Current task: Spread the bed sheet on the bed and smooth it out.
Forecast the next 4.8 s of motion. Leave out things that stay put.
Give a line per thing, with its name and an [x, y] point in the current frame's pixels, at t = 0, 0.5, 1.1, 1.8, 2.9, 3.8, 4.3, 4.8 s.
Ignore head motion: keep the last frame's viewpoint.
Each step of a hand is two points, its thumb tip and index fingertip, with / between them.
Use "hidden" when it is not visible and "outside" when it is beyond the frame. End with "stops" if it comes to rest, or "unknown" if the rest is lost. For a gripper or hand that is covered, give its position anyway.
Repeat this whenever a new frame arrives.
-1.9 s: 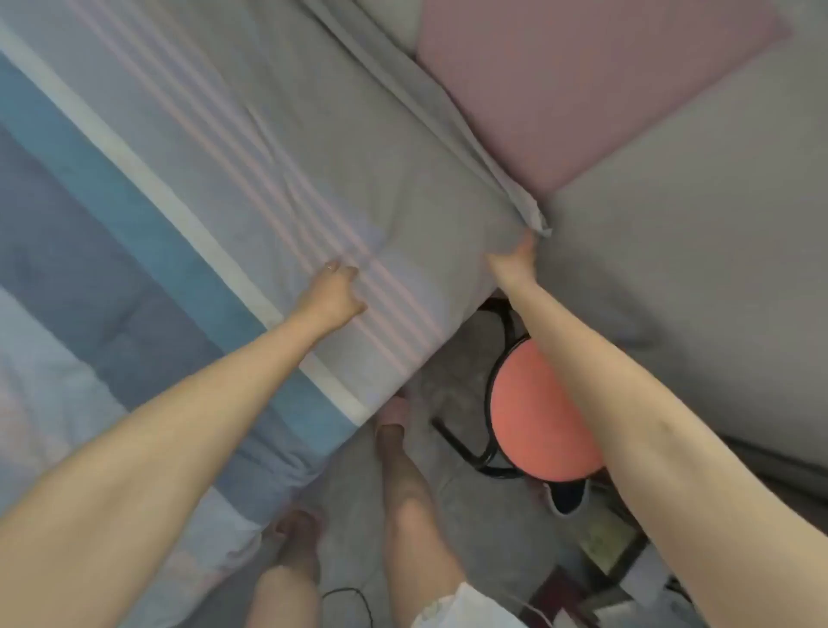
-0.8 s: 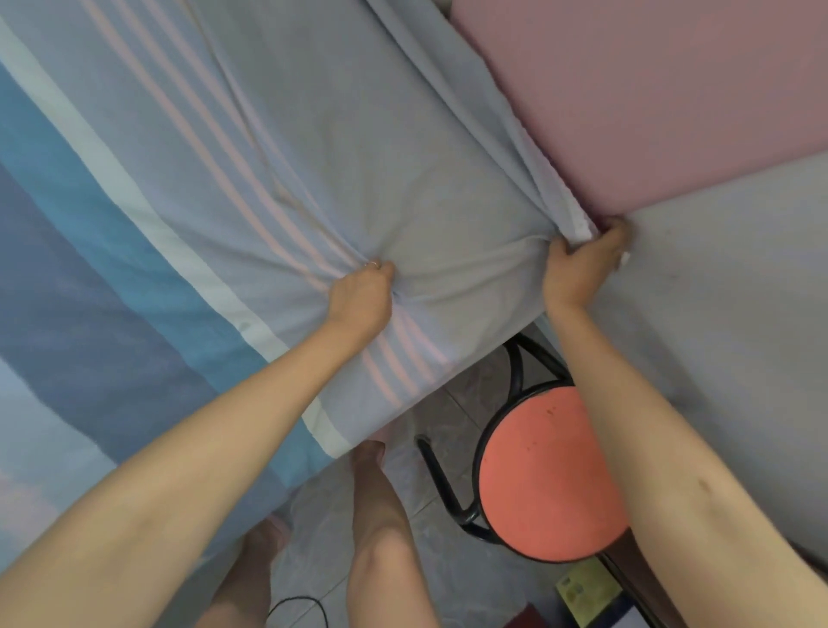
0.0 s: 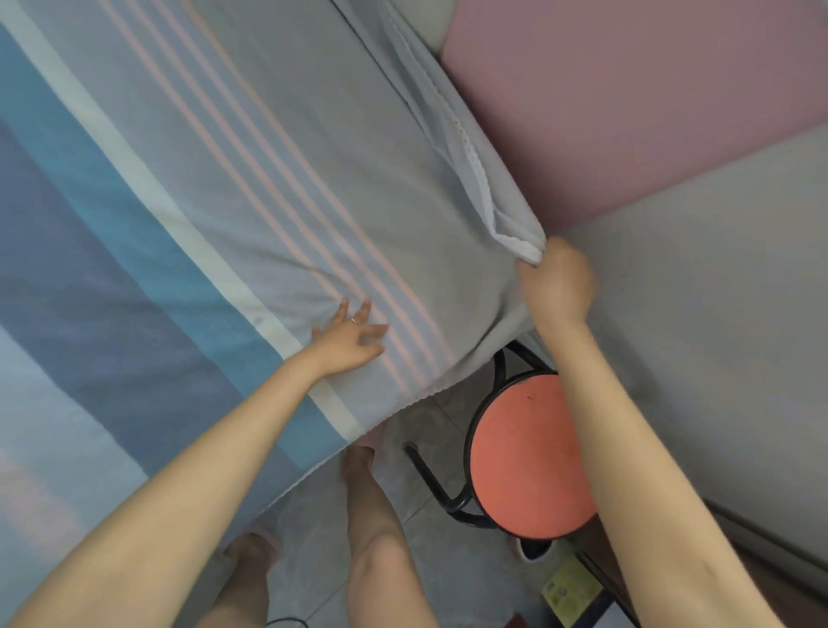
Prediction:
blue-grey striped bed sheet: [213, 220] outside outside outside outside outside outside outside
left hand: [381, 343]/[387, 323] outside outside outside outside outside outside outside
right hand: [536, 255]/[543, 254] outside outside outside outside outside outside outside

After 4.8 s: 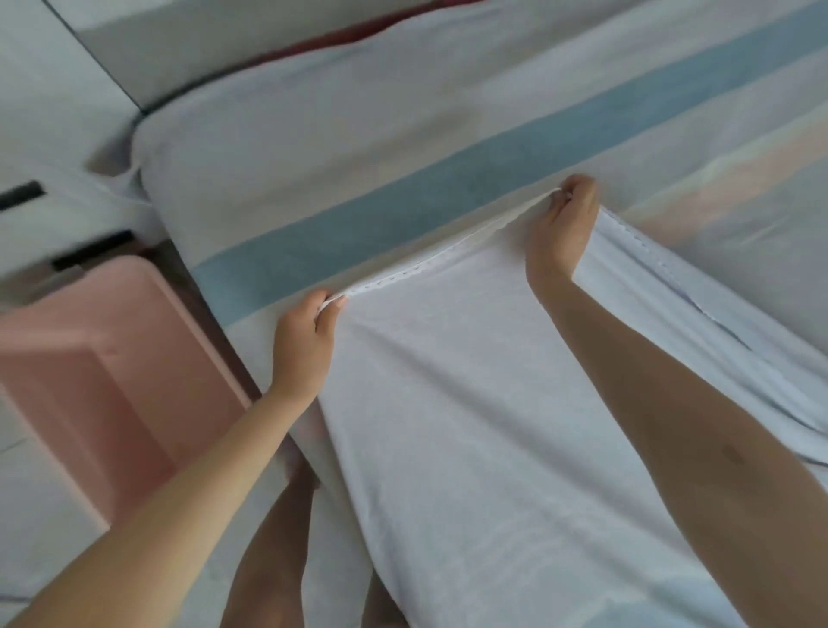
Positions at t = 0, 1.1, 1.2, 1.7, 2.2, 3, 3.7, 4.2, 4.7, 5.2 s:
blue-grey striped bed sheet: [505, 324] [382, 251] [479, 315] [479, 315] [574, 550] outside outside outside outside outside
left hand: [338, 295]/[326, 326] [107, 138]/[100, 136] [139, 179]/[113, 165] [424, 513]/[443, 471] outside outside outside outside outside outside
right hand: [565, 209]/[555, 192] [324, 91]/[300, 54] [318, 148]/[302, 111] [508, 540]/[532, 512] outside outside outside outside outside outside

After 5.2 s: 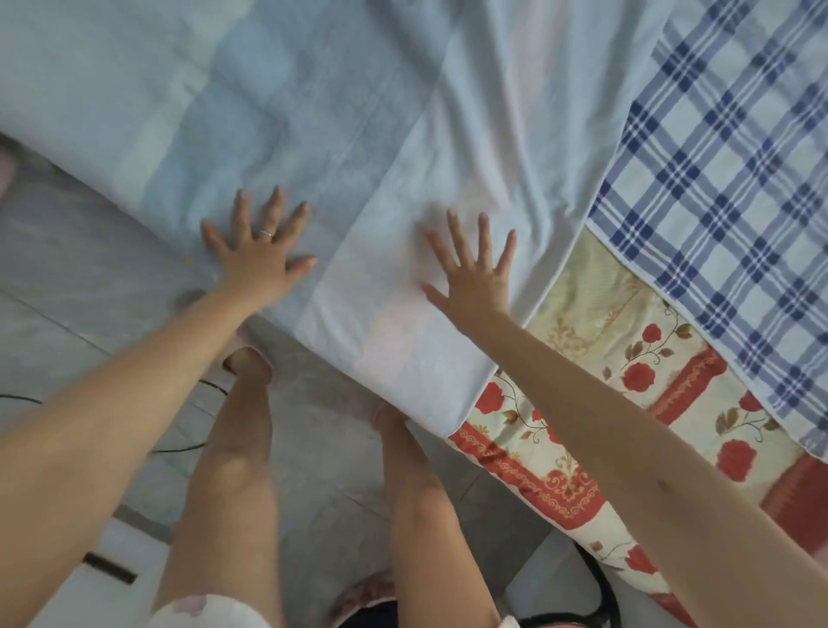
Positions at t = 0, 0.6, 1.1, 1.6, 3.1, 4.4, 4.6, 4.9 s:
blue-grey striped bed sheet: [349, 142] outside outside outside outside outside outside outside
left hand: [312, 255]/[301, 203] outside outside outside outside outside outside outside
right hand: [422, 283]/[432, 226] [48, 17]/outside outside outside outside outside outside outside

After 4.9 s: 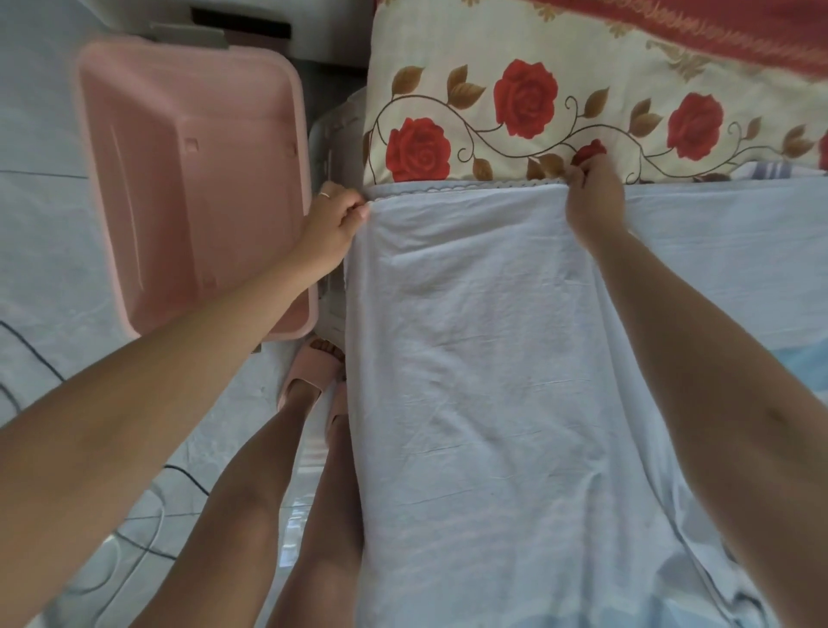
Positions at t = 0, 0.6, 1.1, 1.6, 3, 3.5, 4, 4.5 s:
blue-grey striped bed sheet: [576, 401] [539, 380] [490, 436] [460, 446] [418, 457] [408, 468] [405, 452] [451, 507]
left hand: [366, 206]/[366, 219] [355, 316]/[349, 325] [339, 365]/[334, 349] [287, 385]/[289, 361] [255, 382]/[266, 367] [258, 373]/[268, 370] [257, 393]/[262, 374] [287, 409]/[270, 387]
right hand: [585, 166]/[582, 170] [395, 292]/[422, 249] [398, 292]/[421, 253] [359, 379]/[337, 334] [271, 317]/[274, 317] [235, 309]/[239, 304] [279, 347]/[255, 316] [310, 499]/[306, 465]

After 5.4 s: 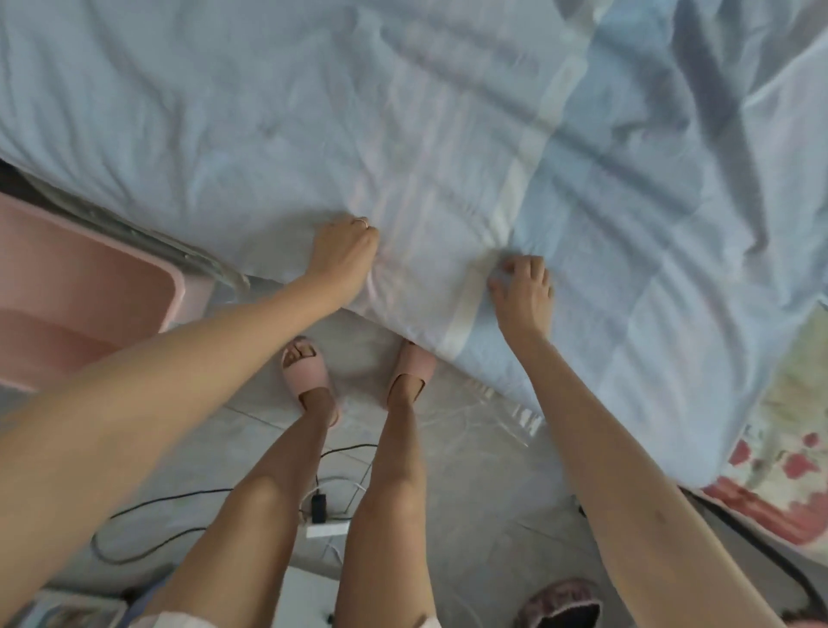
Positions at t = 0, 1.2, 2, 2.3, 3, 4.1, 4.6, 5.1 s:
blue-grey striped bed sheet: [453, 168] [488, 193] [505, 182] [495, 174] [547, 254] [637, 366] outside outside
left hand: [360, 248]/[360, 245] [380, 265]/[363, 252] [372, 265]/[352, 223] [359, 188]/[361, 169] [515, 328]/[522, 315] [602, 552]/[622, 488] outside outside
right hand: [495, 281]/[508, 269] [465, 333]/[483, 318] [569, 314]/[597, 333] [550, 320]/[557, 305] [652, 406]/[655, 403] [711, 549]/[700, 543] outside outside

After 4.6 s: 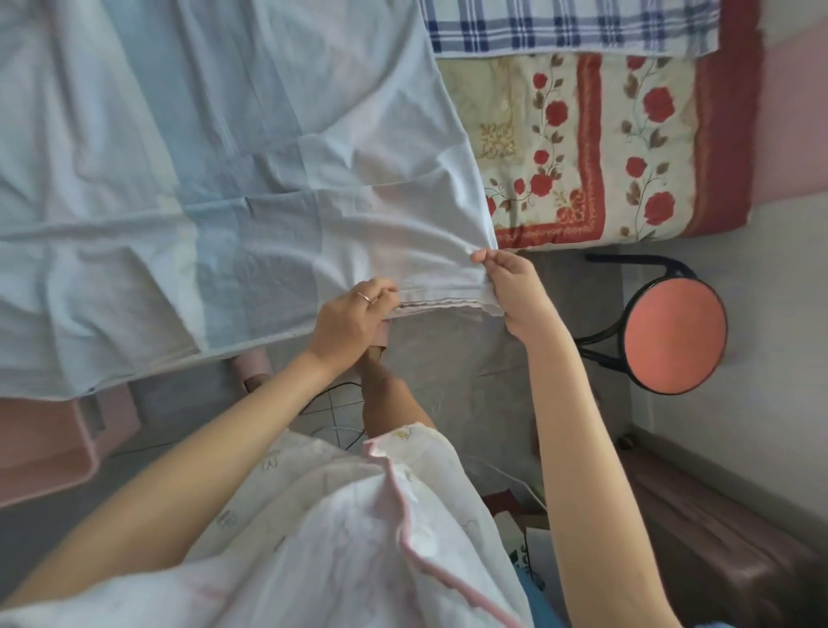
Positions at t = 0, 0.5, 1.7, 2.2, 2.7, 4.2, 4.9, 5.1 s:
blue-grey striped bed sheet: [233, 175] [214, 142] [186, 140] [173, 146] [129, 126] outside outside outside
left hand: [384, 298]/[394, 296] [375, 304]/[387, 306] [340, 301]/[346, 284] [324, 276]/[333, 279] [280, 255]/[302, 248] [146, 311]/[144, 297] [215, 301]/[203, 280] [196, 322]/[196, 313]
right hand: [484, 259]/[468, 257] [456, 302]/[449, 256] [499, 260]/[495, 255] [519, 242]/[498, 224] [504, 220]/[493, 182] [306, 243]/[288, 255] [270, 260]/[277, 273] [257, 294]/[295, 251]

